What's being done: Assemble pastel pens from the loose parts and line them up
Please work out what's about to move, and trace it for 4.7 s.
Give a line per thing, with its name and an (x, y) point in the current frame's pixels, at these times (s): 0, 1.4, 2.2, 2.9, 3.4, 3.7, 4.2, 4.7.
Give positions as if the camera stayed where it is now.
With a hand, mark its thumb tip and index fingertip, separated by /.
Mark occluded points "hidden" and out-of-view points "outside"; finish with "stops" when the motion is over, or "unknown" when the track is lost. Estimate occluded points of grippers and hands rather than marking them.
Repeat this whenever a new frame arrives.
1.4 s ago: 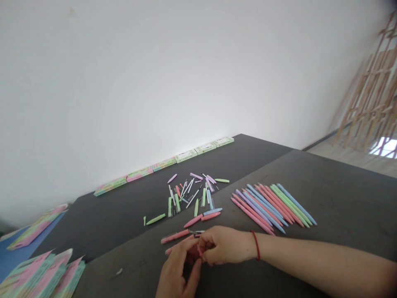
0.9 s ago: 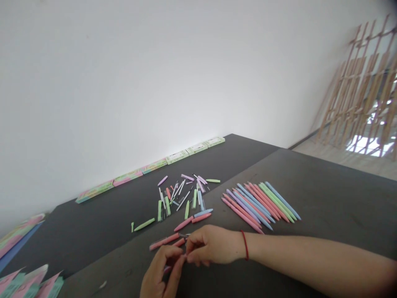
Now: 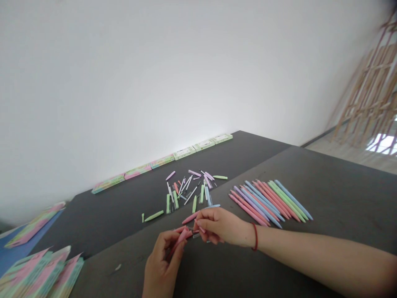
pink pen barrel: (181, 238) (190, 246) (191, 246) (193, 245) (192, 246) (193, 246) stops
pink pen plunger: (200, 228) hidden hidden hidden (202, 247) (201, 248) stops
left hand: (184, 242)/(183, 238) (184, 249)/(187, 249) (190, 247)/(193, 245) (189, 246)/(191, 244) (188, 249)/(190, 252) (189, 249)/(191, 255) (190, 251)/(191, 256) (191, 252)/(194, 255)
right hand: (198, 225)/(198, 233) (200, 240)/(200, 242) (201, 236)/(200, 230) (199, 242)/(188, 232) (207, 255)/(184, 239) (205, 252)/(183, 240) (203, 253)/(179, 233) (203, 253)/(183, 242)

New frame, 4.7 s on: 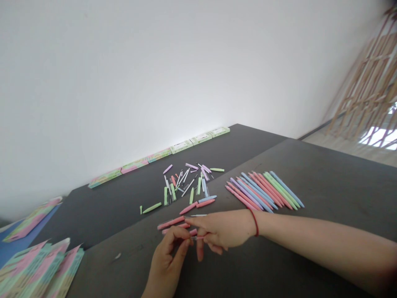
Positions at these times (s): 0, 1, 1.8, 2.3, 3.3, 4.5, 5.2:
pink pen barrel: (192, 233) (193, 232) (192, 233) (193, 233) (184, 236) (177, 231) (180, 232)
pink pen plunger: (198, 238) (196, 239) (204, 243) hidden hidden (191, 221) (191, 224)
left hand: (188, 240)/(191, 243) (189, 240)/(190, 245) (196, 247)/(199, 253) (188, 236)/(192, 233) (185, 239)/(189, 235) (180, 232)/(180, 225) (185, 235)/(186, 229)
right hand: (199, 240)/(180, 231) (204, 241)/(183, 239) (204, 245)/(186, 247) (200, 238)/(180, 226) (190, 234)/(192, 234) (197, 219)/(196, 222) (196, 223)/(194, 224)

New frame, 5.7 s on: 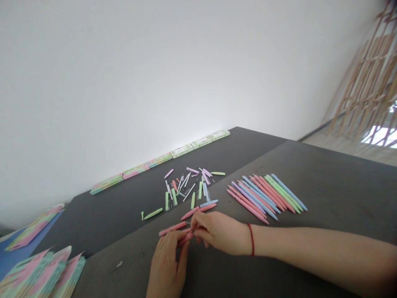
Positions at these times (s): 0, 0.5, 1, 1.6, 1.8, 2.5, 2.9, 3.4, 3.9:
pink pen barrel: (184, 239) (176, 246) (175, 249) (184, 253) (185, 251) hidden hidden hidden hidden
pink pen plunger: (191, 234) (195, 235) (199, 235) stops
white ink refill: (200, 222) (200, 222) (199, 217) (192, 235) (194, 233) (192, 226) (194, 232) stops
small metal spring: hidden (208, 235) (208, 235) hidden hidden hidden (206, 220) (207, 218) hidden
left hand: (187, 244)/(190, 236) (180, 245)/(185, 236) (179, 248)/(185, 251) (190, 252)/(196, 248) (191, 251)/(196, 243) (185, 242)/(190, 232) (185, 247)/(190, 233) (186, 246)/(190, 242) (187, 246)/(190, 248)
right hand: (195, 233)/(193, 234) (199, 219)/(197, 223) (210, 215)/(209, 214) (192, 241)/(194, 238) (190, 241)/(196, 240) (211, 242)/(210, 234) (213, 226)/(212, 226) (215, 221)/(211, 219) (209, 225)/(208, 228)

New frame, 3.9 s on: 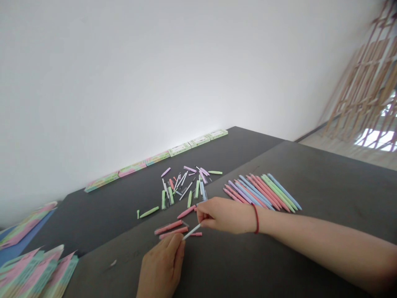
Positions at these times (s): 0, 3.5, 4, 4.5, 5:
pink pen barrel: hidden hidden hidden (164, 256) (175, 264)
white ink refill: (192, 231) (195, 234) (195, 234) (195, 234) (193, 250)
right hand: (206, 224)/(205, 226) (204, 229)/(199, 220) (204, 228)/(199, 219) (203, 228)/(199, 217) (201, 247)/(200, 241)

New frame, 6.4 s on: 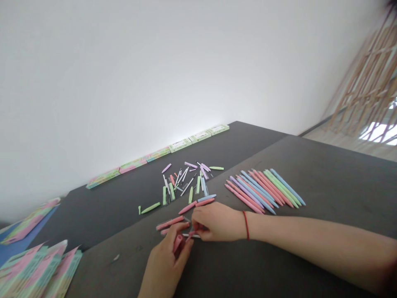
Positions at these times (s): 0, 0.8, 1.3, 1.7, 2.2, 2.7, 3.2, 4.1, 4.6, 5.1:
pink pen barrel: (177, 243) (168, 238) (168, 238) (170, 241) (172, 240) (170, 241) (172, 243) (160, 242) (163, 243) (166, 244)
small pink pen insert: hidden (184, 232) (182, 233) (180, 233) (183, 230) (184, 230) (185, 230) (174, 230) (181, 227) (183, 227)
left hand: (188, 240)/(189, 228) (181, 230)/(181, 232) (184, 230)/(184, 241) (185, 233)/(185, 237) (186, 232)/(189, 244) (184, 234)/(191, 229) (186, 235)/(190, 227) (178, 231)/(180, 230) (181, 231)/(185, 226) (181, 232)/(185, 226)
right hand: (199, 232)/(198, 231) (195, 227)/(194, 226) (194, 229)/(192, 227) (191, 244)/(188, 239) (191, 220)/(192, 218) (190, 217)/(191, 216) (190, 225)/(191, 223) (190, 228)/(188, 228) (193, 220)/(188, 220) (193, 224)/(190, 225)

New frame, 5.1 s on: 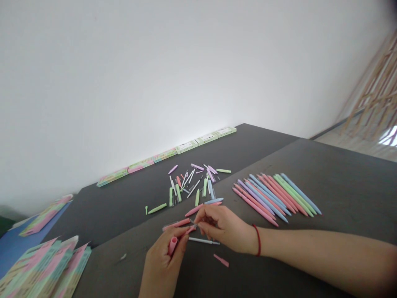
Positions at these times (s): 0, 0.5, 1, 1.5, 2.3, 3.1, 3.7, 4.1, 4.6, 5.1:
pink pen barrel: (172, 246) (173, 250) (178, 255) (176, 261) (174, 263) (176, 249) (166, 245) (168, 248) (169, 248) (169, 245)
small metal spring: (195, 225) hidden hidden hidden hidden (195, 236) (203, 228) (204, 229) (192, 238) (193, 225)
small pink pen insert: (190, 229) (192, 234) (192, 237) (193, 239) (193, 242) (192, 239) (183, 231) (185, 236) (182, 240) (180, 237)
left hand: (188, 235)/(192, 228) (189, 240)/(191, 241) (189, 243)/(192, 246) (189, 246)/(192, 246) (187, 247)/(191, 246) (191, 239)/(192, 243) (184, 234)/(183, 235) (187, 236)/(187, 240) (190, 238)/(188, 238) (188, 235)/(189, 229)
right hand: (200, 228)/(197, 228) (198, 234)/(198, 237) (198, 234)/(200, 241) (198, 236)/(199, 242) (198, 243)/(199, 242) (198, 236)/(199, 239) (206, 228)/(206, 229) (204, 227)/(205, 228) (197, 240)/(196, 238) (200, 228)/(193, 233)

